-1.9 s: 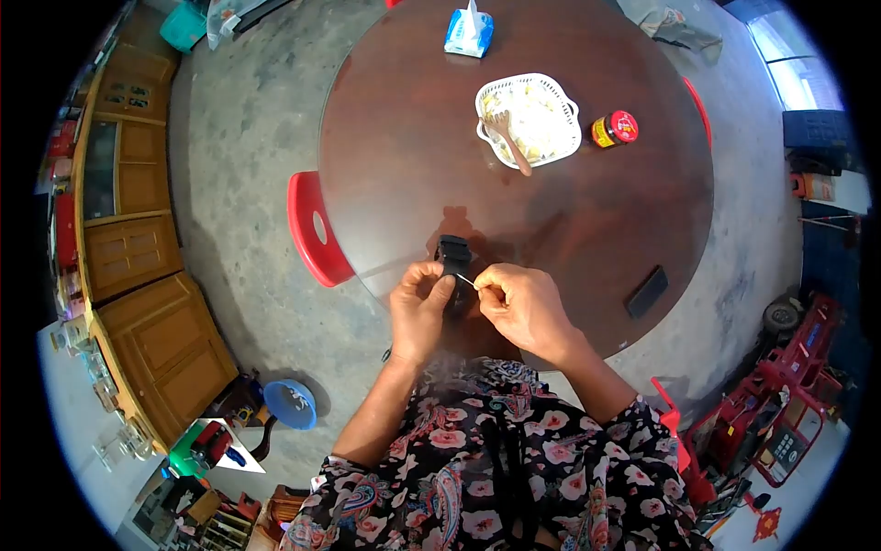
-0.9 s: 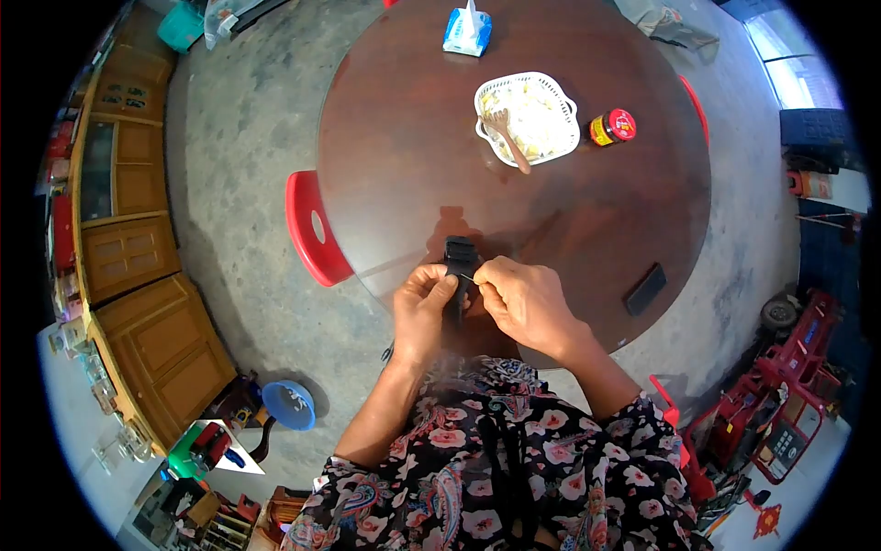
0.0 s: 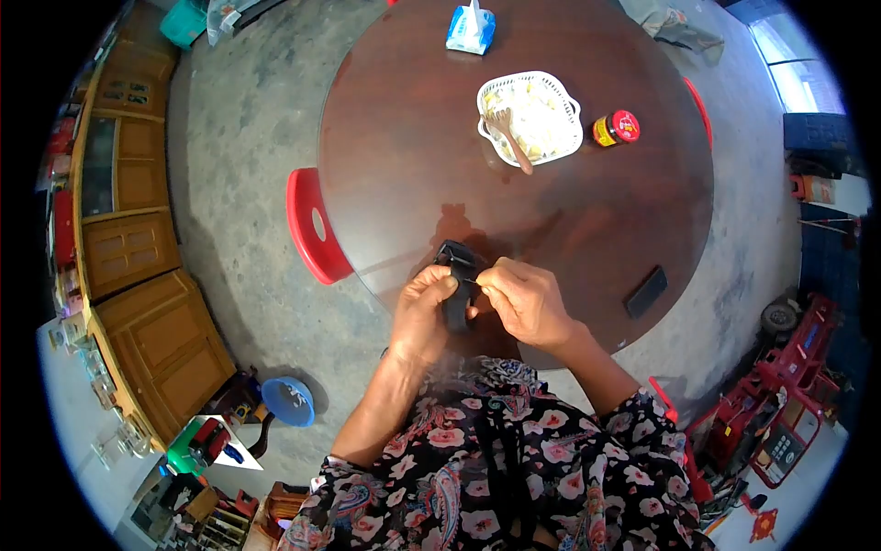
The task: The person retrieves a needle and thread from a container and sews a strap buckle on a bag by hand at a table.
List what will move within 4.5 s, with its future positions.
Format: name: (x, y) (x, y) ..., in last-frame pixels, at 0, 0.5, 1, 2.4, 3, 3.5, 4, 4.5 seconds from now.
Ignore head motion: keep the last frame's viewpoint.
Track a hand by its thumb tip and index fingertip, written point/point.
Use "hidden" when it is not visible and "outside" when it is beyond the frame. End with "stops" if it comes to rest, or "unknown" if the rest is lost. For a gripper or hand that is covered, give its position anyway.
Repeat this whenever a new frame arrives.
sewing needle with black thread: (472, 281) (471, 278) (476, 270) hidden hidden (473, 254) (474, 256) (478, 279)
left hand: (452, 276)/(456, 277) (462, 277)/(462, 278) (469, 277)/(470, 280) (447, 278)/(455, 274) (453, 286)/(463, 279) (466, 296)/(469, 285) (466, 285)/(468, 282) (459, 286)/(460, 281)
right hand: (489, 286)/(489, 284) (485, 288)/(488, 282) (491, 284)/(487, 263) (754, 142)/(732, 133) (798, 169)/(794, 163) (480, 268)/(472, 271) (479, 270)/(475, 266) (497, 292)/(493, 293)

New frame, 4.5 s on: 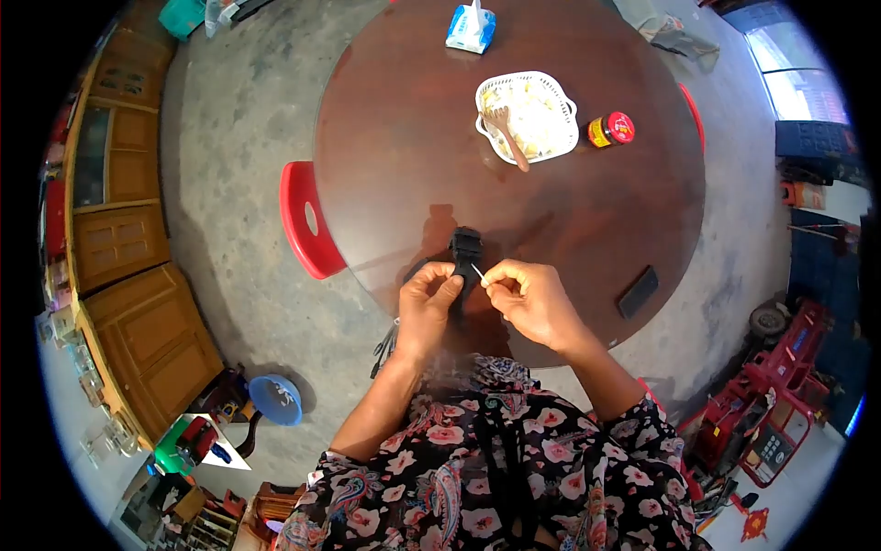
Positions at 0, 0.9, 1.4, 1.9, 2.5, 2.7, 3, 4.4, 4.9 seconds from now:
black waist bag with buckle strap: (465, 267) (443, 266) (441, 272) (481, 297) (443, 288) (441, 284) (437, 283) (450, 282) (453, 273)
sewing needle with black thread: (478, 271) (467, 283) (478, 270) (481, 287) (556, 198) (596, 187) (634, 203) (734, 203) (816, 269)
left hand: (458, 279)/(459, 274) (457, 289)/(458, 282) (454, 296)/(466, 289) (469, 293)/(471, 288) (482, 323)/(489, 315) (472, 315)/(480, 304) (466, 315)/(473, 306) (424, 287)/(427, 282) (460, 294)/(464, 296)
right hand: (497, 285)/(493, 286) (479, 286)/(482, 282) (497, 262)/(488, 250) (489, 282)/(484, 285) (577, 184)/(572, 187) (610, 185)/(606, 182) (650, 198)/(647, 197) (777, 212)/(771, 201) (830, 309)/(830, 277)

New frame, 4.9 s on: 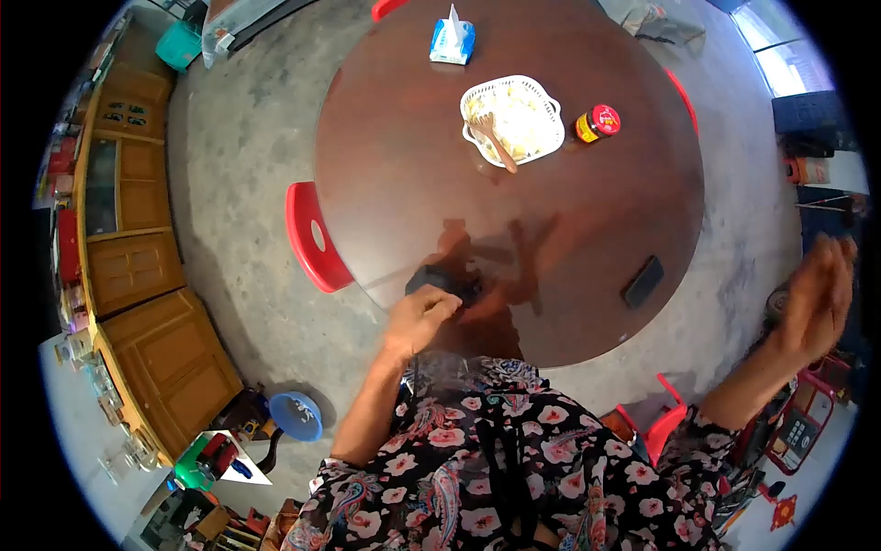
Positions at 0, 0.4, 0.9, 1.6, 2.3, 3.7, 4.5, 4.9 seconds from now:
black waist bag with buckle strap: (440, 282) (456, 279) (443, 287) (450, 296) (441, 294) (433, 296) (432, 303) (429, 313)
sewing needle with black thread: (823, 242) (658, 507) (484, 293) hidden hidden hidden (659, 254) (706, 281)
left hand: (448, 303)/(454, 304) (451, 256)/(453, 262) (479, 308)/(480, 306) (446, 311)/(451, 309) (463, 321)/(463, 320) (474, 321)/(474, 320) (434, 332)/(435, 334) (427, 357)/(426, 359)
right hand: (842, 286)/(840, 250) outside (501, 294)/(504, 290) (488, 308)/(491, 304) (495, 313)/(496, 310) (483, 320)/(483, 314) (681, 246)/(681, 242) (730, 277)/(732, 271)

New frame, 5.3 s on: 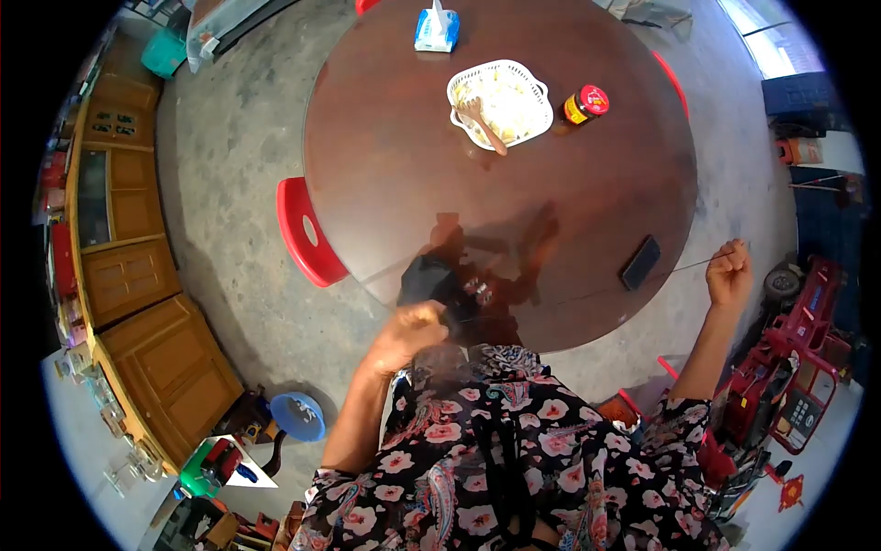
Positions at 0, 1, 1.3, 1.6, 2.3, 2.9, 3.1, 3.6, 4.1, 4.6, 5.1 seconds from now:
black waist bag with buckle strap: (434, 287) (429, 287) (435, 290) (422, 306) (423, 306) (424, 306) (419, 305) (428, 315) (435, 295) stops
sewing needle with black thread: (716, 256) (741, 251) (796, 260) (850, 302) (835, 309) (819, 315) (821, 314) (802, 282) (716, 250) (661, 261) (614, 268)
left hand: (447, 335)/(432, 338) (454, 353)/(446, 331) (452, 328)/(462, 317) (439, 326)/(442, 303) unknown
right hand: (739, 249)/(740, 246) (763, 243)/(767, 245) (816, 246)/(819, 256) (855, 293)/(857, 300) unknown

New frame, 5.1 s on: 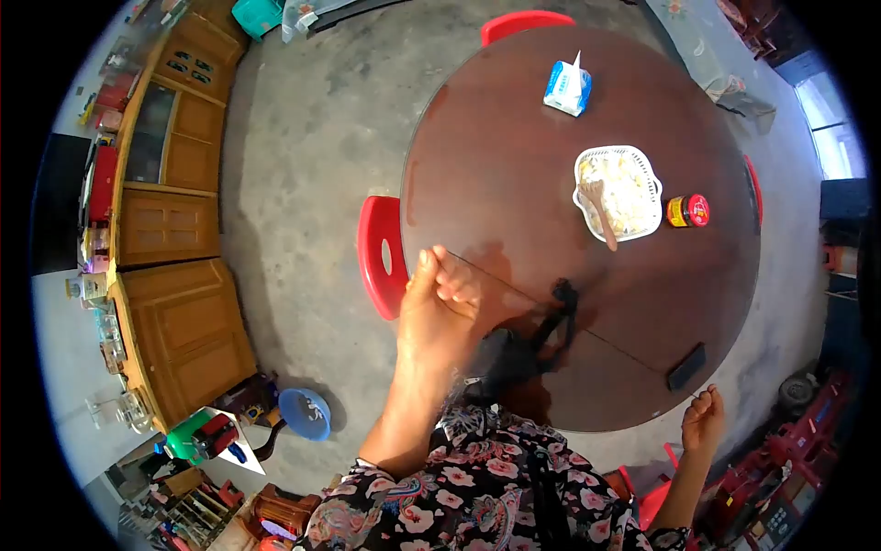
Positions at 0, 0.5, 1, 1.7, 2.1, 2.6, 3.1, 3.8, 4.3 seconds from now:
black waist bag with buckle strap: (502, 361) (502, 361) (502, 361) (502, 361) (502, 361) (502, 361) (502, 361) (470, 349) (501, 343)
sewing needle with black thread: (681, 384) (648, 440) (734, 402) (740, 393) (727, 391) (731, 389) (754, 399) (581, 442) (583, 445)
left hand: (421, 251)/(438, 251) (417, 177)/(422, 177) (493, 318)/(493, 317) (519, 363)/(507, 358) (543, 351)/(517, 349) (530, 364)/(513, 344) (539, 380)/(544, 351) (469, 307)/(463, 300) (527, 377)/(549, 361)
right hand: (716, 389)/(713, 388) (687, 421)/(677, 427) (760, 391)/(758, 386) (769, 392)/(767, 388) (748, 389)/(747, 386) (753, 385)/(752, 381) (765, 407)/(764, 402) (578, 459)/(573, 457) (580, 461)/(575, 459)

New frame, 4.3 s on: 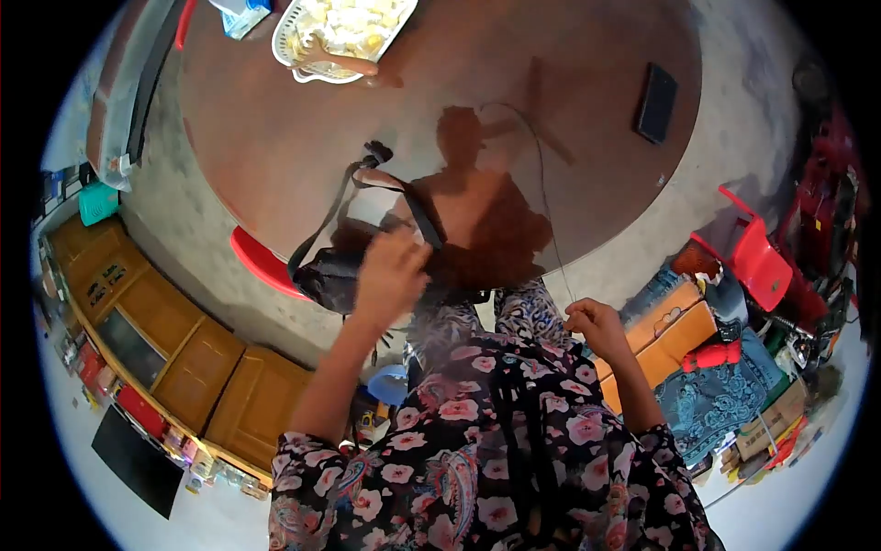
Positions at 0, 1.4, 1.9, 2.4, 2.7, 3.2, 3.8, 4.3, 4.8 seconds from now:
black waist bag with buckle strap: (344, 278) (337, 262) (320, 270) (321, 274) (325, 272) (320, 271) (327, 269) stops
sewing needle with black thread: (569, 292) (465, 143) (418, 151) (454, 172) (448, 184) (437, 114) hidden (521, 69) (485, 59)
left hand: (416, 278)/(418, 246) (406, 193)/(407, 176) (383, 197)/(368, 180) (373, 202)/(363, 186) (367, 198)/(356, 184) (370, 196)/(360, 178) (364, 205)/(347, 179) (381, 201)/(366, 168) (390, 190)/(369, 157)
right hand: (576, 316)/(570, 315) (454, 173)/(453, 165) (416, 193)/(416, 181) (429, 204)/(430, 191) (409, 223)/(415, 216) (448, 99)/(442, 100) unknown

